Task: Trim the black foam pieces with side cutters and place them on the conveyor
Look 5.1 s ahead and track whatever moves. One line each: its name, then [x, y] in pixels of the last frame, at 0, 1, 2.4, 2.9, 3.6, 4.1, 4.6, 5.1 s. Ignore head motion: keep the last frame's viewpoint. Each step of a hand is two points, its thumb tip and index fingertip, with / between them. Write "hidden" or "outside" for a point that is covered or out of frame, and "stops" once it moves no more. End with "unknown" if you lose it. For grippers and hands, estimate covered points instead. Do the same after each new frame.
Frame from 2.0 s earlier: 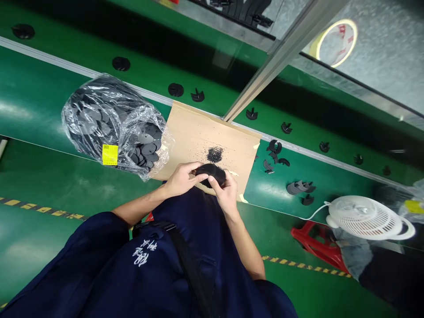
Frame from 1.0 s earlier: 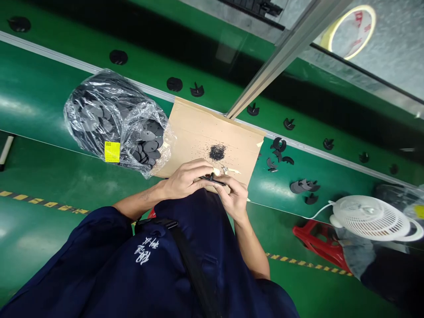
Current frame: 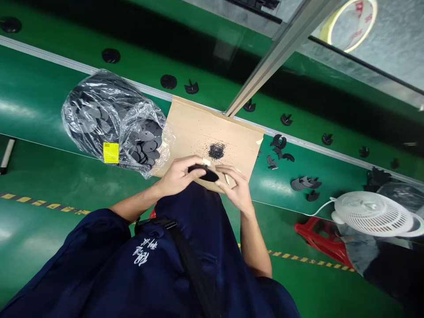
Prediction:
black foam disc piece: [204, 173] [199, 171] [199, 158] [201, 173] [206, 175] [204, 175] [204, 169] [194, 158]
side cutters with cream handles: [227, 177] [223, 176] [228, 161] [214, 179] [228, 174] [224, 176] [224, 169] [229, 168]
left hand: [206, 170]/[209, 165] [208, 173]/[206, 167] [207, 155]/[205, 150] [203, 168]/[211, 165] [205, 171]/[213, 165] [207, 176]/[212, 169] [208, 171]/[215, 164] [191, 142]/[195, 154]
right hand: [215, 179]/[215, 168] [215, 180]/[214, 166] [215, 161]/[219, 154] [213, 176]/[208, 170] [226, 173]/[217, 164] [224, 170]/[219, 169] [223, 166]/[219, 162] [226, 167]/[227, 166]

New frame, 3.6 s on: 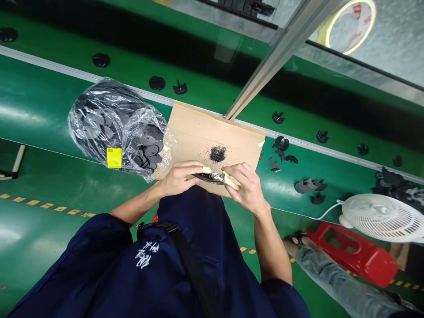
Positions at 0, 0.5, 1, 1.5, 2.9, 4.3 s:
black foam disc piece: [207, 178] [205, 179] [205, 173] [194, 162] [188, 91] [188, 91]
black foam disc piece: [247, 108] [247, 108] [247, 108] [247, 108] [228, 92] [195, 172]
left hand: [204, 176]/[213, 170] [206, 181]/[211, 174] [208, 175]/[214, 168] [191, 146]/[196, 157] [232, 86]/[229, 82] [186, 161]/[188, 156]
right hand: [226, 177]/[217, 168] [224, 175]/[219, 173] [223, 170]/[219, 166] [227, 171]/[229, 169] [231, 174]/[233, 168] [203, 171]/[203, 172]

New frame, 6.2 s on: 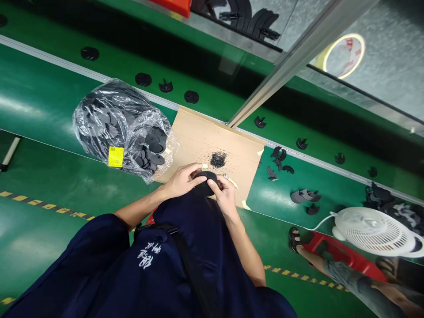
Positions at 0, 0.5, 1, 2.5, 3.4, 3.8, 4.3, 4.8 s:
right hand: [208, 178]/[208, 183] [211, 176]/[209, 181] [215, 176]/[210, 180] [214, 173]/[212, 181] [212, 176]/[214, 184] [213, 176]/[215, 186] [224, 172]/[220, 175] [219, 183]/[228, 177]

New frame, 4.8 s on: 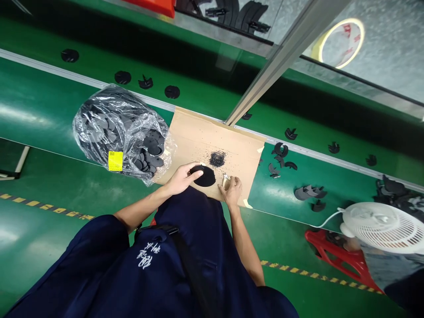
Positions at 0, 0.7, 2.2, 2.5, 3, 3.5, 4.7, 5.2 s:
left hand: [204, 170]/[205, 166] [205, 169]/[206, 166] [207, 168]/[208, 165] [207, 168]/[208, 165] [205, 169]/[208, 169] [202, 165]/[204, 162] [203, 182]/[208, 175] [209, 183]/[212, 176]
right hand: [220, 183]/[229, 176] [221, 178]/[217, 173] [215, 180]/[212, 180] [216, 181]/[211, 180] [218, 187]/[212, 181] [219, 189]/[214, 181] [216, 186]/[221, 176] [213, 182]/[216, 185]

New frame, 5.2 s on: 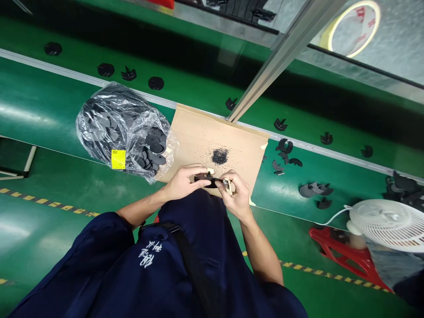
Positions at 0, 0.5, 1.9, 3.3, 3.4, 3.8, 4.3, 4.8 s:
side cutters with cream handles: [228, 185] [227, 187] [235, 186] [232, 193] stops
left hand: [212, 180]/[214, 173] [215, 181]/[216, 174] [224, 176]/[224, 173] [220, 188]/[222, 174] [215, 188]/[220, 170] [208, 157]/[209, 165] [211, 163]/[215, 161] [220, 194]/[220, 179]
right hand: [216, 180]/[219, 183] [216, 182]/[218, 184] [222, 179]/[225, 183] [220, 185]/[221, 187] stops

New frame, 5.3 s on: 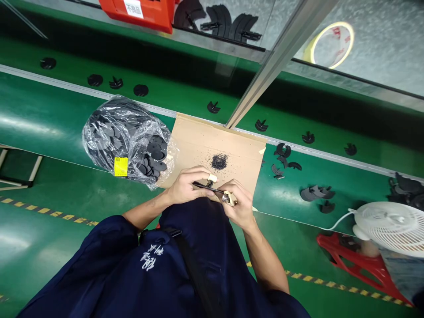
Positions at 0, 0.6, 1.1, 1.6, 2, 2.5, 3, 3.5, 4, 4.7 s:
side cutters with cream handles: [229, 198] [228, 197] [229, 197] [232, 190] [226, 189] [225, 185] [234, 177] [220, 195] [230, 189] [226, 189]
black foam disc piece: [207, 186] [207, 188] [208, 187] [206, 186] [205, 188] [206, 184] [215, 172] [214, 182] [214, 188] [213, 190]
left hand: [215, 195]/[218, 181] [217, 193]/[220, 182] [218, 191]/[219, 183] [216, 192]/[216, 184] [217, 194]/[214, 185] [218, 190]/[215, 183] [222, 176]/[222, 169] [208, 179]/[218, 177] [213, 187]/[220, 183] [215, 191]/[219, 185]
right hand: [218, 190]/[217, 193] [217, 191]/[217, 192] [218, 190]/[218, 193] [225, 188]/[222, 186] [226, 185]/[222, 183] [229, 180]/[227, 187] [234, 176]/[231, 175] [226, 188]/[218, 186] [232, 184]/[225, 178] [233, 183]/[228, 186]

